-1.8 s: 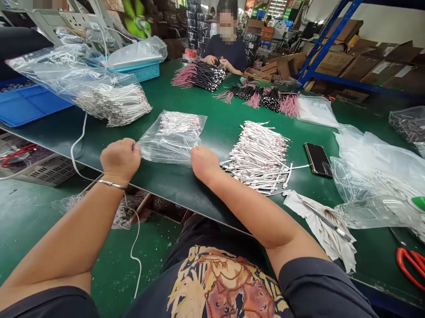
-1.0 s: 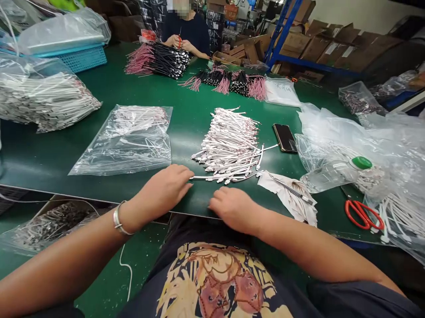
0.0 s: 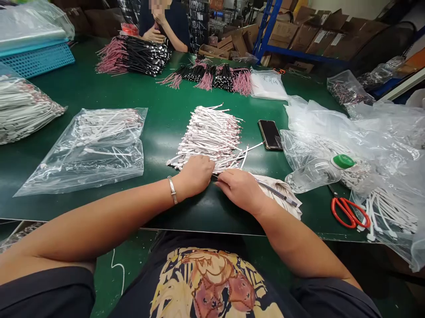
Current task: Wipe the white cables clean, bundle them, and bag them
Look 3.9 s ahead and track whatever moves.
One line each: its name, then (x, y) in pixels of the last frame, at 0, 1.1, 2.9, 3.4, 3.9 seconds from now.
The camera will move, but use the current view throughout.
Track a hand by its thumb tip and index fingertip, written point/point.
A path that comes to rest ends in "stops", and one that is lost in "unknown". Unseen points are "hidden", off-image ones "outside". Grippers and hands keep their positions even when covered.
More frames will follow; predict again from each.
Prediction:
bundle of white cables: (212, 166) (203, 152) (200, 179) (198, 186) (188, 197)
left hand: (208, 174)/(210, 172) (213, 165)/(203, 172) (219, 188)/(221, 180) (210, 200)/(219, 188) (201, 205)/(211, 203)
right hand: (217, 184)/(220, 186) (228, 160)/(239, 159) (185, 206)/(176, 188) (185, 202)/(176, 192) unknown

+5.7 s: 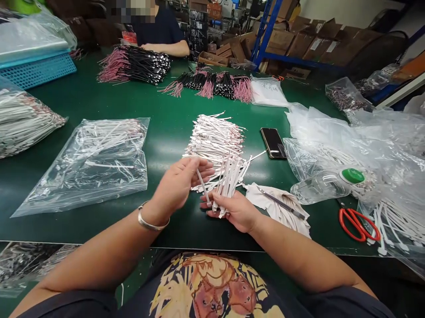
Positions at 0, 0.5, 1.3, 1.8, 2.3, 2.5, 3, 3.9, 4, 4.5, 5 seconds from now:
bundle of white cables: (226, 185) (221, 192) (217, 190) (215, 196) (214, 197) (214, 197) (215, 198) (214, 195) (214, 195) (202, 180) (200, 178)
left hand: (198, 156)/(204, 162) (216, 177)/(217, 168) (216, 177)/(216, 184) (221, 184)/(221, 190) (220, 184)/(216, 191) (221, 184)/(218, 189) (226, 191)/(227, 190) (212, 173)/(225, 171) (215, 175)/(227, 175) (213, 174)/(216, 169) (207, 170)/(210, 164)
right hand: (213, 193)/(208, 194) (207, 208)/(204, 205) (209, 207)/(205, 206) (206, 214)/(201, 211) (207, 216)/(200, 212) (207, 216)/(200, 212) (206, 219)/(200, 215) (209, 222)/(201, 214) (209, 220)/(202, 214) (214, 201)/(212, 201) (220, 190)/(219, 193)

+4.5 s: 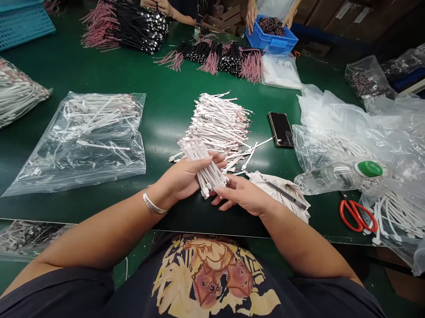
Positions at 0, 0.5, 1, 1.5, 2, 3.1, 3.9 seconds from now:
bundle of white cables: (203, 166) (200, 164) (198, 162) (199, 163) (198, 163) (197, 163) (195, 161)
left hand: (214, 160)/(218, 155) (209, 155)/(212, 148) (208, 155)/(211, 148) (209, 155)/(214, 147) (207, 153)/(212, 146) (205, 150)/(213, 149) (206, 149)/(212, 146)
right hand: (215, 189)/(212, 188) (221, 177)/(220, 180) (226, 169)/(222, 176) (221, 174)/(221, 180) (223, 172)/(219, 182) (220, 177)/(220, 187) (217, 180)/(218, 190)

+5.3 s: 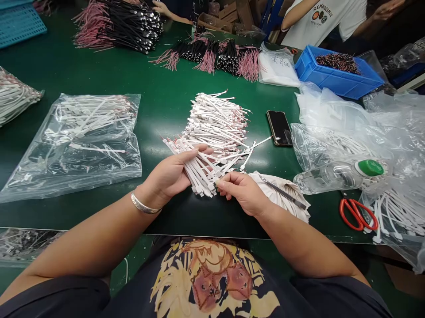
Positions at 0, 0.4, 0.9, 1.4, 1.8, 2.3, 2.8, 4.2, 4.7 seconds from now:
bundle of white cables: (193, 166) (189, 163) (199, 174) (196, 175) (194, 175) (197, 174) (191, 167) stops
single white cable: hidden (207, 166) (221, 183) (269, 191) hidden hidden hidden hidden hidden
left hand: (199, 151)/(207, 146) (196, 145)/(204, 146) (205, 154)/(209, 155) (204, 154)/(210, 155) (202, 156)/(206, 153) (200, 152)/(204, 152) (194, 146)/(199, 143) stops
right hand: (218, 183)/(222, 189) (219, 180)/(225, 186) (238, 204)/(243, 210) (277, 201)/(277, 208) (211, 177)/(213, 182) (211, 186)/(213, 182) (211, 183)/(214, 186) (214, 178)/(218, 186) (210, 185)/(211, 184)

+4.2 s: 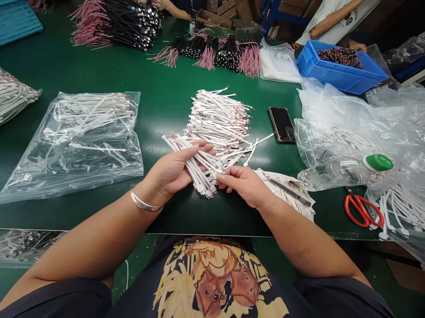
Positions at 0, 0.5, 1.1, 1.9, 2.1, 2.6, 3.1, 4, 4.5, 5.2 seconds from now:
bundle of white cables: (197, 164) (197, 165) (195, 164) (191, 158) (187, 156) (189, 155) (192, 161) (189, 157) stops
single white cable: hidden hidden hidden hidden (199, 169) (208, 168) (269, 173) stops
left hand: (199, 147)/(206, 142) (199, 146)/(205, 141) (198, 145)/(204, 139) (192, 139)/(198, 130) (190, 138)/(196, 131) (187, 135)/(193, 128) (194, 140)/(202, 134) stops
right hand: (218, 175)/(222, 183) (214, 183)/(215, 182) (213, 190)/(218, 193) (212, 193)/(210, 189) (214, 189)/(210, 186) (224, 186)/(226, 193) (257, 196)/(255, 202) (212, 173)/(206, 180) (207, 182)/(205, 177) (209, 177)/(208, 174)

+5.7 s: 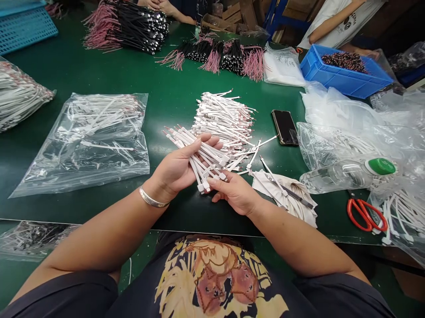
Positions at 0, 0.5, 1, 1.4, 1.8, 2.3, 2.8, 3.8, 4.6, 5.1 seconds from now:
bundle of white cables: (199, 158) (201, 158) (200, 158) (202, 159) (193, 152) (224, 188) (227, 166) stops
left hand: (201, 141)/(208, 134) (202, 142)/(210, 136) (203, 142)/(210, 136) (203, 143)/(211, 138) (202, 142)/(213, 136) (228, 209)/(250, 169) (222, 168)/(215, 145) (216, 153)/(222, 167) (218, 159)/(217, 162) (214, 154)/(213, 165)
right hand: (209, 180)/(207, 177) (205, 187)/(202, 187) (205, 190)/(205, 182) (208, 185)/(207, 182) (209, 193)/(211, 211) (216, 206)/(205, 191) (216, 184)/(207, 177) (214, 176)/(206, 172) (214, 176)/(208, 174) (215, 174)/(207, 170)

